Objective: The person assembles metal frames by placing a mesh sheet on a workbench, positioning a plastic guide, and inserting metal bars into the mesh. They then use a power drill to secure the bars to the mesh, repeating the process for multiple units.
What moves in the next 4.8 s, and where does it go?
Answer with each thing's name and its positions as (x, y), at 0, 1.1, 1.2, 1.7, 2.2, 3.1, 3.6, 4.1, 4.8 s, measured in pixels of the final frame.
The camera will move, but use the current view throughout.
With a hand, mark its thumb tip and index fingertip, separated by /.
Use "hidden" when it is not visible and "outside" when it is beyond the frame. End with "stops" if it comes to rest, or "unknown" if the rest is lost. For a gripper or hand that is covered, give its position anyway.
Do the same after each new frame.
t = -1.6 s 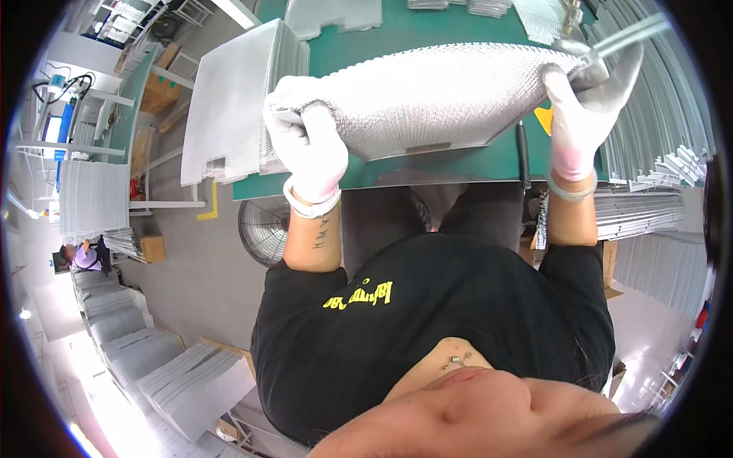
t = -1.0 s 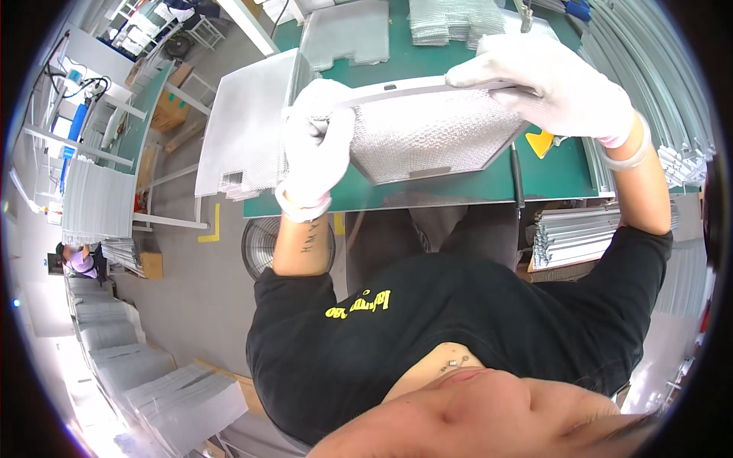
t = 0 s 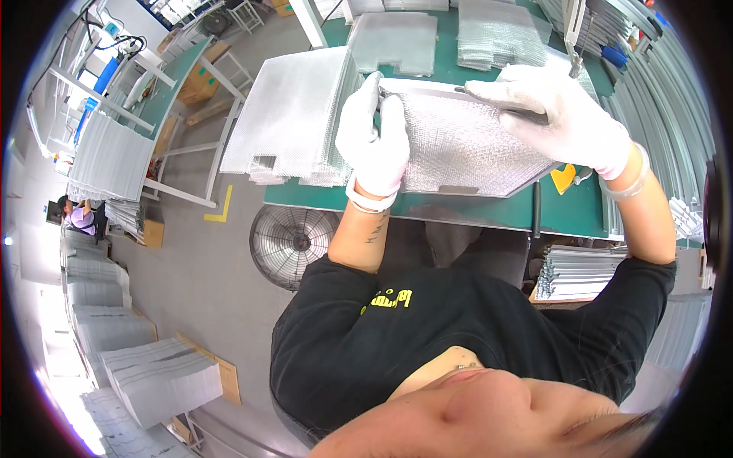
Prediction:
metal-framed mesh filter: (467, 143) (465, 153) (466, 153) (460, 161) (474, 145) (470, 145) (472, 131) (470, 127) (438, 118)
yellow plastic scraper: (562, 179) (562, 179) (562, 179) (558, 177) (556, 176) (489, 183) (430, 191) (469, 191) (561, 166)
black-handled mallet: (536, 206) (536, 206) (536, 206) (536, 206) (536, 206) (536, 206) (536, 206) (536, 206) (544, 184)
left hand: (391, 98)/(372, 74) (378, 98)/(380, 82) (375, 100)/(379, 84) (385, 113)/(383, 92) (363, 115)/(356, 93) (371, 112)/(362, 87) (376, 76)/(368, 55) (385, 89)/(375, 64) (533, 151)/(567, 143)
right hand: (510, 116)/(475, 90) (455, 114)/(435, 88) (455, 117)/(429, 84) (468, 117)/(447, 87) (556, 178)/(570, 159) (571, 147)/(570, 133) (449, 201)/(447, 192) (481, 194)/(483, 182) (542, 197)/(547, 180)

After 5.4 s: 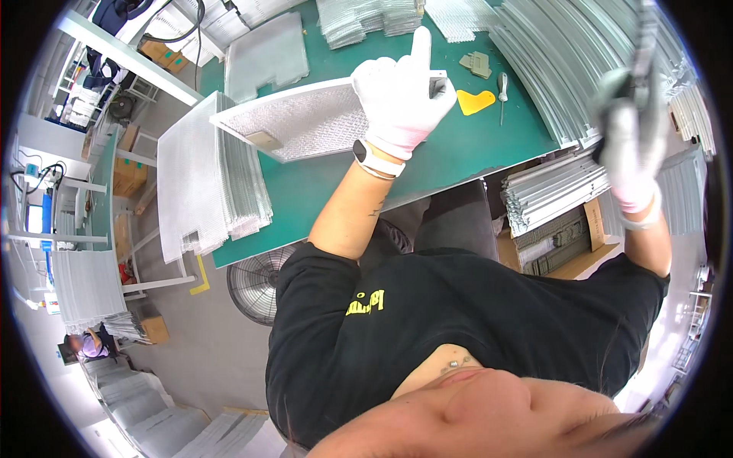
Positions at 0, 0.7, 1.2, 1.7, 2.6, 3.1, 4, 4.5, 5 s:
metal-framed mesh filter: (326, 119) (327, 116) (325, 108) (324, 105) (321, 111) (331, 128) (441, 222) (443, 228) (447, 227)
black-handled mallet: (641, 63) (474, 134) (465, 135) stops
power drill with screw feeder: hidden (449, 1) (410, 2) (362, 8) (397, 33) (380, 8) (373, 78) (363, 110) (348, 133)
left hand: (442, 78)/(422, 32) (442, 86)/(433, 57) (444, 71)/(431, 77) (439, 62)/(431, 60) (448, 75)/(440, 67) (426, 167)/(417, 168) (415, 206)/(393, 204) (421, 221)/(411, 208) (426, 229)/(417, 209)
right hand: (600, 104)/(598, 41) (479, 145)/(474, 113) unknown

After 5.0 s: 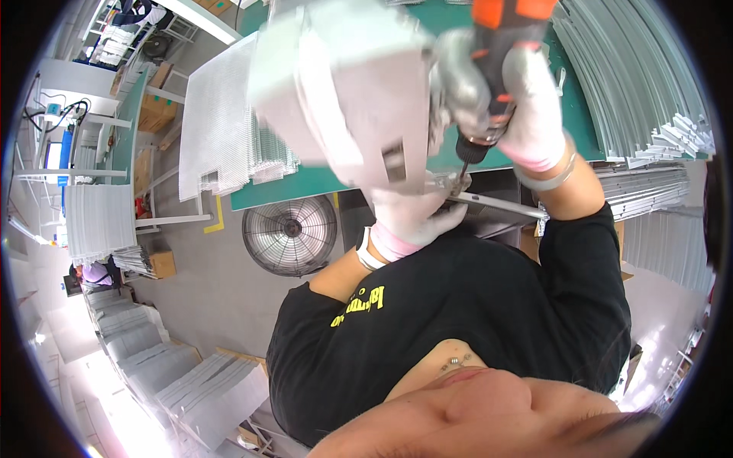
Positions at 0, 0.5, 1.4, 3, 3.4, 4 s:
metal-framed mesh filter: (481, 211) (449, 173) (395, 118) hidden hidden hidden
power drill with screw feeder: (395, 92) (485, 124) outside outside stops
notched mesh sheet: (218, 117) (218, 117) (218, 117) (218, 117) (270, 86) (392, 113)
left hand: (459, 207)/(454, 185) (463, 216)/(467, 177) (375, 15)/(355, 18) (188, 153)/(185, 135) (318, 156)/(315, 159) (368, 148)/(337, 128)
right hand: (538, 38)/(476, 33) (561, 94)/(441, 38) outside unknown

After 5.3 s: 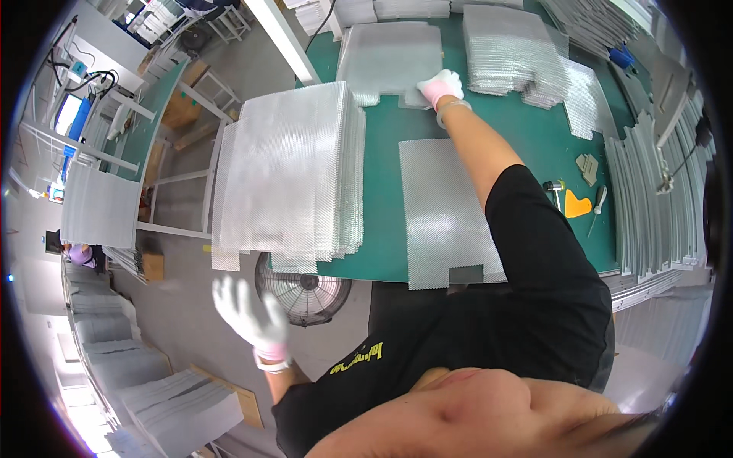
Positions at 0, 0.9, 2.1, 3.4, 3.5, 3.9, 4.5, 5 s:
notched mesh sheet: (389, 60) (387, 59) (408, 20) (464, 216) (463, 216) (461, 213) (466, 198) (466, 198)
left hand: (260, 293)/(241, 278) (326, 306)/(304, 287) (356, 298)/(342, 274) (425, 247)/(401, 214) stops
right hand: (425, 83)/(441, 78) (406, 87)/(429, 67) (463, 5)/outside (498, 247)/(508, 221) (498, 248)/(508, 222) (497, 249)/(505, 223) (534, 62)/(545, 48) (581, 39)/(583, 23)

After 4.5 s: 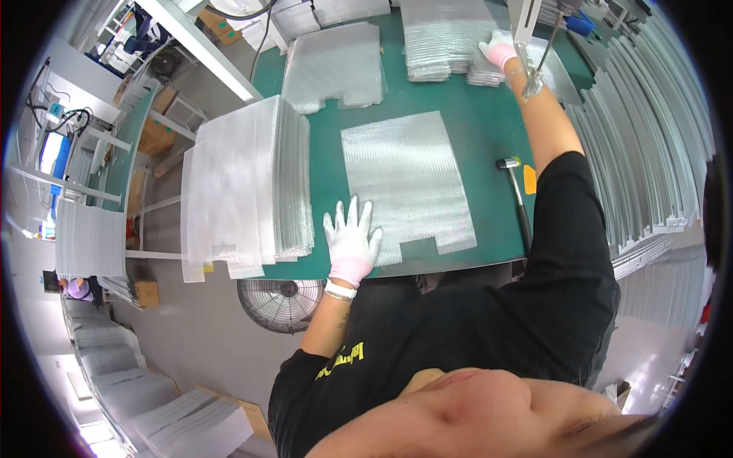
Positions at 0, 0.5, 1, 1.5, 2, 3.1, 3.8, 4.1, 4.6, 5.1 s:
notched mesh sheet: (449, 29) (465, 20) (401, 159) (405, 177) (415, 204) (407, 189) (401, 191) (401, 191) (401, 191) hidden
notched mesh sheet: (333, 65) (333, 65) (333, 65) (333, 65) (333, 65) (333, 65) (333, 65) (328, 68) (333, 63) (409, 198)
right hand: (486, 43)/(498, 28) (521, 8)/outside (486, 181)/(492, 136) (477, 205)/(493, 158) (475, 203)/(488, 159) (452, 207)/(460, 171) (381, 91)/(388, 85) (372, 73)/(377, 65) (399, 24)/outside (476, 211)/(481, 180)

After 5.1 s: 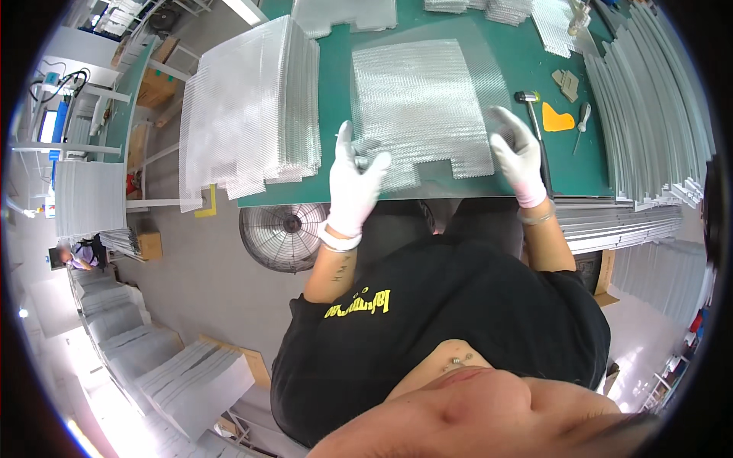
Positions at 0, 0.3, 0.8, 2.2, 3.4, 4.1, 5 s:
notched mesh sheet: (559, 27) (559, 27) (559, 27) (549, 15) (413, 82) (418, 109) (421, 111)
left hand: (382, 154)/(350, 125) (393, 159)/(356, 124) (392, 159)/(366, 130) (386, 165)/(377, 132) (391, 140)/(357, 105) (400, 159)/(375, 123) (398, 161)/(385, 122)
right hand: (493, 136)/(498, 106) (479, 143)/(484, 112) (472, 146)/(476, 124) (550, 26)/(570, 32) (484, 141)/(502, 95) (470, 157)/(479, 129) (557, 78)/(564, 75)

